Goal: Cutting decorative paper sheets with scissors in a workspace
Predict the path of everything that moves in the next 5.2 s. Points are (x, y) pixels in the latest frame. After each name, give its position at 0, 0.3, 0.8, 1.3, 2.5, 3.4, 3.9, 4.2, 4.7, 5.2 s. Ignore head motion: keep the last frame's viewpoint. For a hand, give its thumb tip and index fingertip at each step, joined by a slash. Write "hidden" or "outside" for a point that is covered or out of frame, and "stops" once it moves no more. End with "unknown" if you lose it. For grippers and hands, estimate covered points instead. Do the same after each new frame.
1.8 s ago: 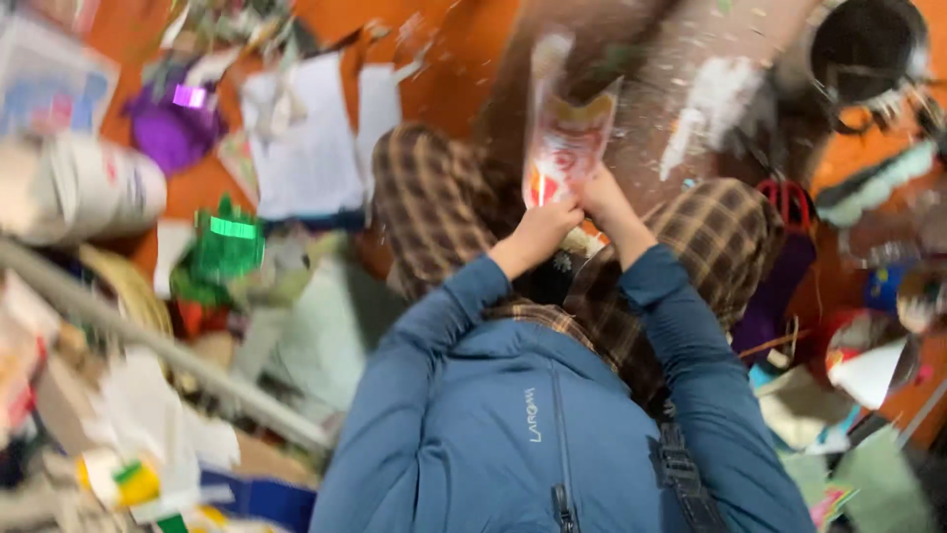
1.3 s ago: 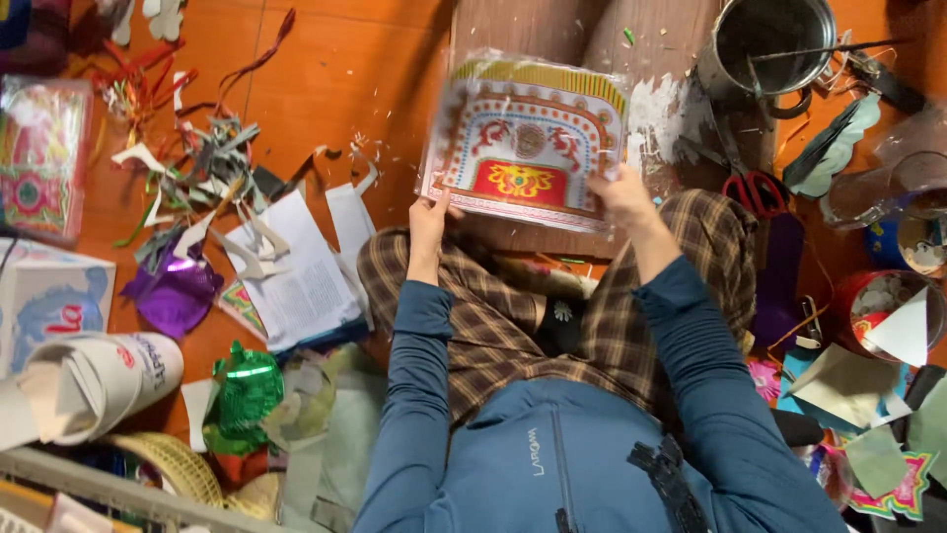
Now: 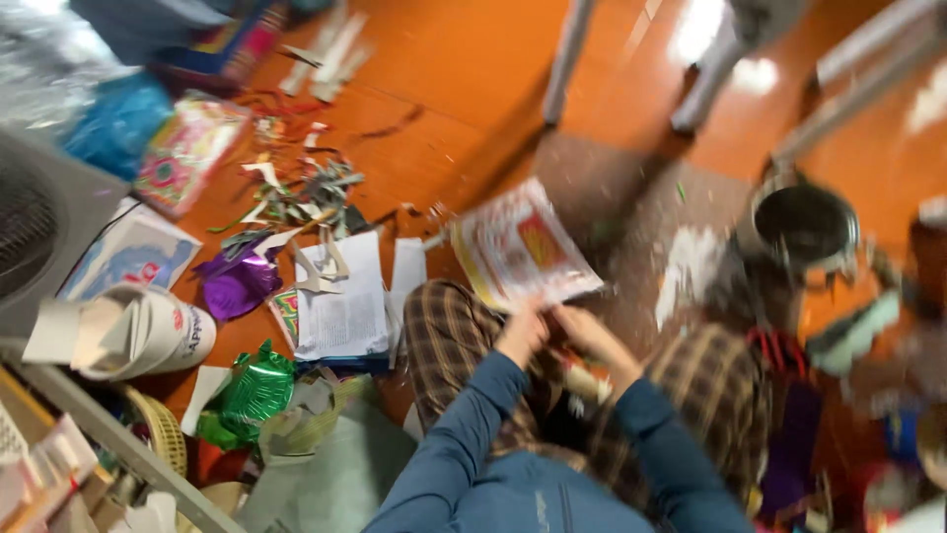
clear plastic packet of decorative sheets: (521, 249) (516, 266) (494, 254) (505, 271) (515, 314) (517, 324) stops
left hand: (546, 284)/(552, 286) (562, 321)/(562, 324) (528, 297)/(530, 295) (495, 290)/(503, 288) (572, 353)/(578, 350) (576, 361)/(567, 348) (564, 362)/(566, 343) (565, 352)/(564, 342) (582, 348)/(570, 346) (559, 350)/(574, 318)
right hand: (552, 307)/(548, 321) (571, 291)/(567, 285) (521, 310)/(523, 292) (547, 313)/(545, 304) (572, 374)/(563, 361) (536, 407)/(580, 378) (584, 373)/(588, 364) (581, 367)/(584, 361) (565, 374)/(574, 376) (571, 379)/(577, 381)

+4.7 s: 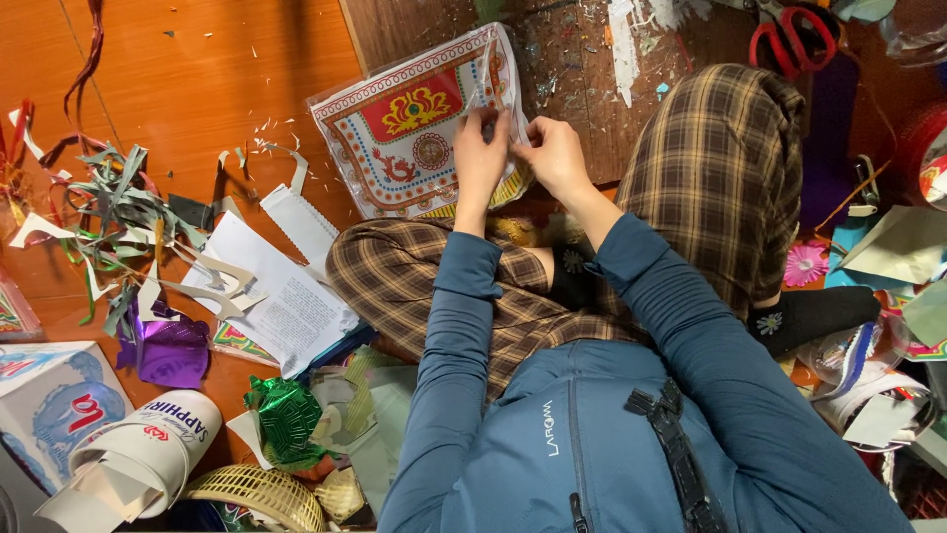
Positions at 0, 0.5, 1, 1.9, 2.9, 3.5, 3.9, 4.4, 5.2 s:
clear plastic packet of decorative sheets: (422, 127) (422, 129) (423, 130) (420, 129) (422, 132) (384, 154) (377, 168) (352, 157) (361, 177)
decorative sheet with red and yellow pattern: hidden hidden hidden hidden hidden (425, 94) (324, 127) (307, 122) (325, 132)
left hand: (509, 111)/(497, 113) (488, 127)/(480, 77) (489, 127)/(484, 104) (508, 117)/(494, 121) (498, 122)/(485, 92) (443, 114)/(393, 61) (382, 121)/(388, 114) (375, 107)/(304, 72) (370, 109)/(287, 74)
right hand: (511, 149)/(522, 142) (519, 152)/(527, 148) (521, 150)/(528, 146) (513, 152)/(527, 144) (505, 106)/(510, 100) (468, 108)/(454, 99) (405, 118)/(379, 114) (398, 101)/(372, 105) (393, 93)/(367, 84)

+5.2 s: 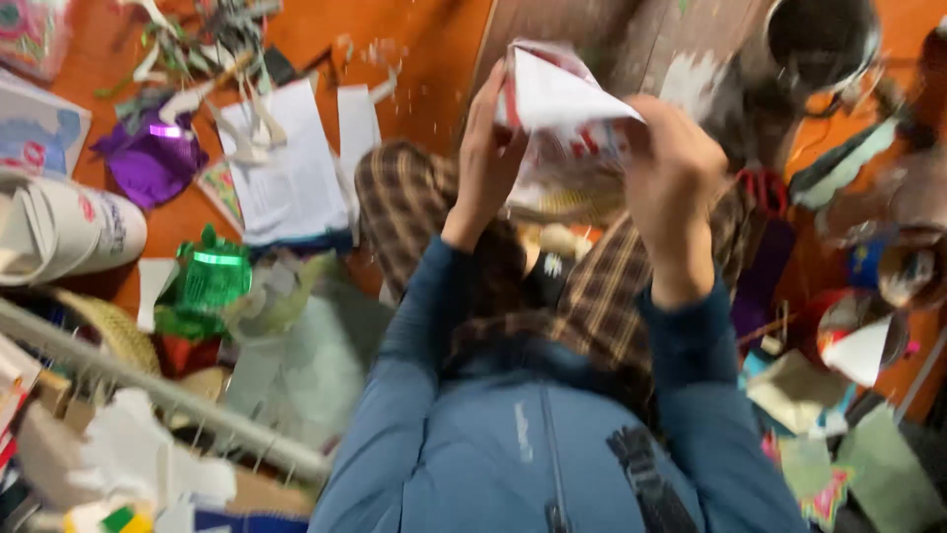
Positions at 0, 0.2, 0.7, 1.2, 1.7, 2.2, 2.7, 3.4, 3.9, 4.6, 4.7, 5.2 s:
clear plastic packet of decorative sheets: (562, 155) (470, 114) (509, 106) (535, 129) (540, 218) (552, 199) (558, 185) (564, 173) (556, 182) (536, 176) stops
decorative sheet with red and yellow pattern: (570, 111) (620, 86) (627, 100) (747, 115) (586, 143) (441, 48) (383, 121) (366, 100) stops
left hand: (524, 133)/(504, 72) (456, 104)/(398, 73) (464, 130)/(467, 121) (459, 123)/(457, 124) (509, 164)/(493, 157) (423, 140)/(472, 130) (386, 128)/(385, 146) (539, 190)/(535, 172) (587, 234)/(576, 212) (579, 204)/(581, 207) (576, 204)/(581, 211) (567, 195)/(565, 204)
right hand: (622, 118)/(621, 100) (774, 71)/(756, 73) (704, 130)/(701, 119) (813, 164)/(828, 158) (681, 123)/(661, 111) (510, 101)/(508, 69) (577, 183)/(580, 174) (629, 207)/(640, 201) (623, 214)/(635, 198) (578, 249)/(581, 218) (585, 244)/(592, 218) (587, 232)/(600, 222)

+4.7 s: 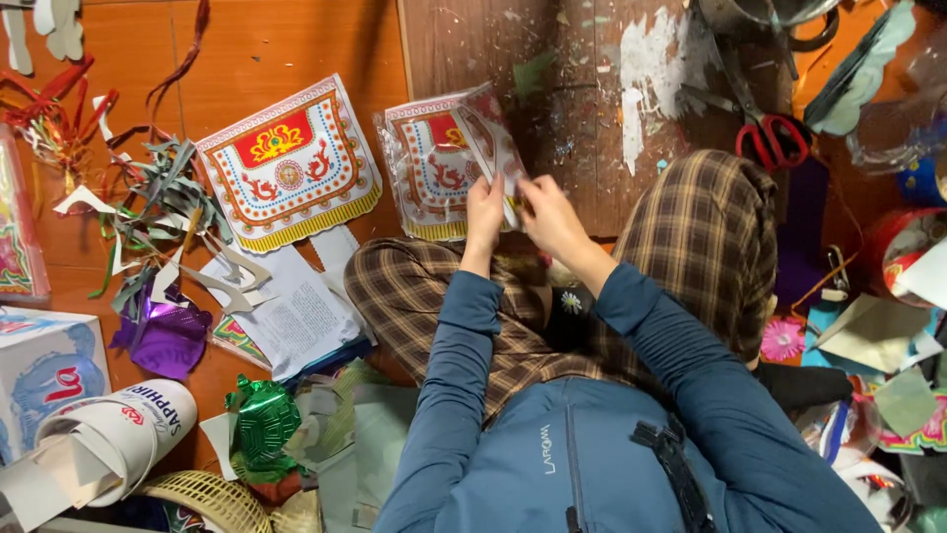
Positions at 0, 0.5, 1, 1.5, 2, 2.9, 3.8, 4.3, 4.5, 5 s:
clear plastic packet of decorative sheets: (450, 163) (450, 159) (484, 157) (469, 151) (461, 161) (473, 149) (449, 100) (455, 148) (445, 152) (500, 125)
plain white rounded sheet: hidden hidden hidden hidden hidden (495, 144) (521, 200) (650, 242) (719, 265) outside
left hand: (497, 174)/(507, 178) (491, 167)/(496, 174) (526, 169)/(518, 142) (511, 168)/(504, 157) (522, 169)/(516, 159) (500, 168)/(500, 171) (415, 129)/(415, 120) (515, 132)/(498, 105) (531, 130)/(509, 103) (437, 170)/(428, 169)
right hand: (519, 210)/(515, 183) (516, 198)/(524, 183) (533, 185)/(539, 185) (533, 170)/(537, 148) (531, 184)/(539, 185) (515, 214)/(524, 219) (604, 243)/(611, 237) unknown

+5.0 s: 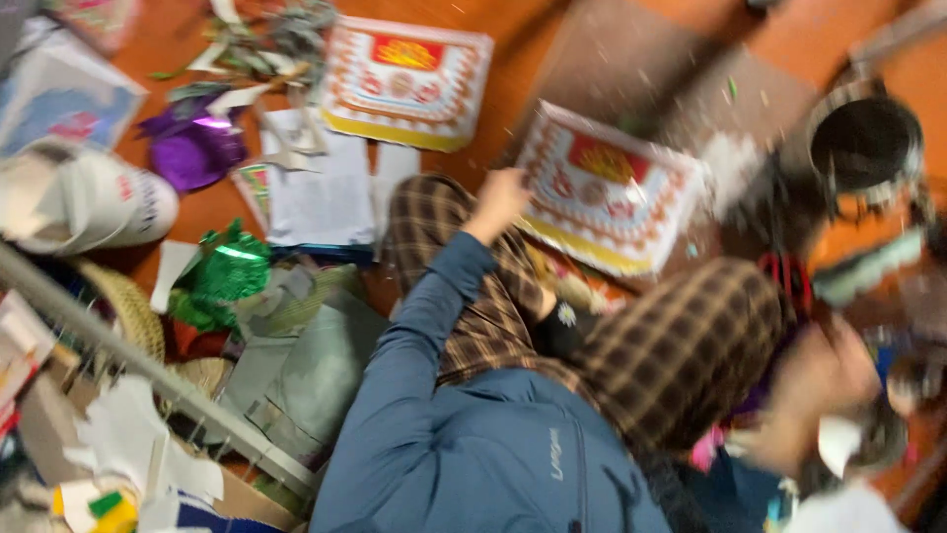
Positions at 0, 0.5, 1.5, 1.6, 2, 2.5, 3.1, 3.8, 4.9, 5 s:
clear plastic packet of decorative sheets: (607, 188) (618, 216) (627, 207) (624, 205) (620, 164) (615, 140) (596, 117) stops
bunch of grey-green paper sheets: (296, 378) (296, 378) (296, 378) (296, 378) (296, 378) (296, 378) (296, 378) (344, 323) stops
left hand: (537, 190)/(527, 185) (549, 202)/(534, 193) (561, 217)/(550, 200) (559, 210)/(544, 195) (489, 210)/(476, 183) (340, 283)/(340, 281) (352, 270)/(317, 227) (341, 284)/(281, 255) (299, 321)/(256, 323) (295, 320)/(249, 327)
right hand: (797, 298)/(804, 281) (687, 239)/(719, 241) (661, 239)/(677, 207) (640, 240)/(651, 212) (628, 210)/(636, 186) (622, 188)/(626, 169) (607, 172)/(608, 158) stops

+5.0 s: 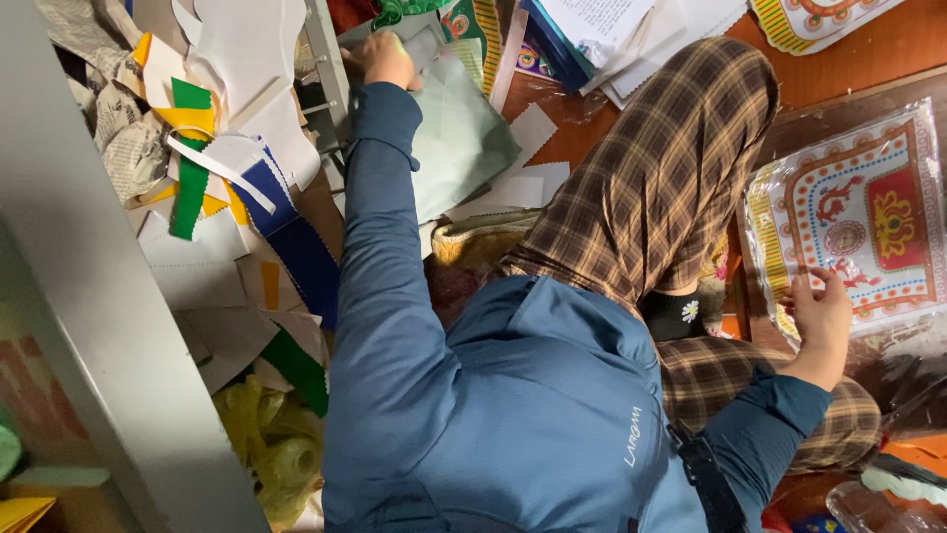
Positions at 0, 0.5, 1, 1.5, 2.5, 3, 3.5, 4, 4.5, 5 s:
clear plastic packet of decorative sheets: (843, 230) (856, 233) (843, 230) (846, 225) (803, 257) stops
long white paper strip: hidden hidden hidden hidden (702, 179) (874, 242) (852, 180) (886, 129) (908, 54) (922, 83)
red-handled scissors: (831, 511) (831, 511) (831, 511) (831, 511) (831, 511) (831, 511) (831, 511) (843, 459) (721, 307) (711, 278)
bunch of grey-green paper sheets: (447, 130) (458, 126) (357, 87) (416, 167) (419, 107) stops
left hand: (418, 78)/(378, 36) (422, 86)/(380, 33) (389, 71)/(399, 59) (409, 68)/(415, 66) (722, 163)/(732, 144) (824, 290)/(854, 284) (871, 171)/(878, 191) (900, 118)/(930, 128) outside (936, 52)/outside
right hand: (798, 277)/(809, 268) (808, 280)/(820, 272) (800, 275)/(811, 266) (804, 269)/(814, 261) (738, 270)/(753, 233) (798, 277)/(819, 265) (746, 357)/(747, 356) (818, 475)/(874, 475) (702, 325)/(689, 271) (676, 281)/(692, 238)

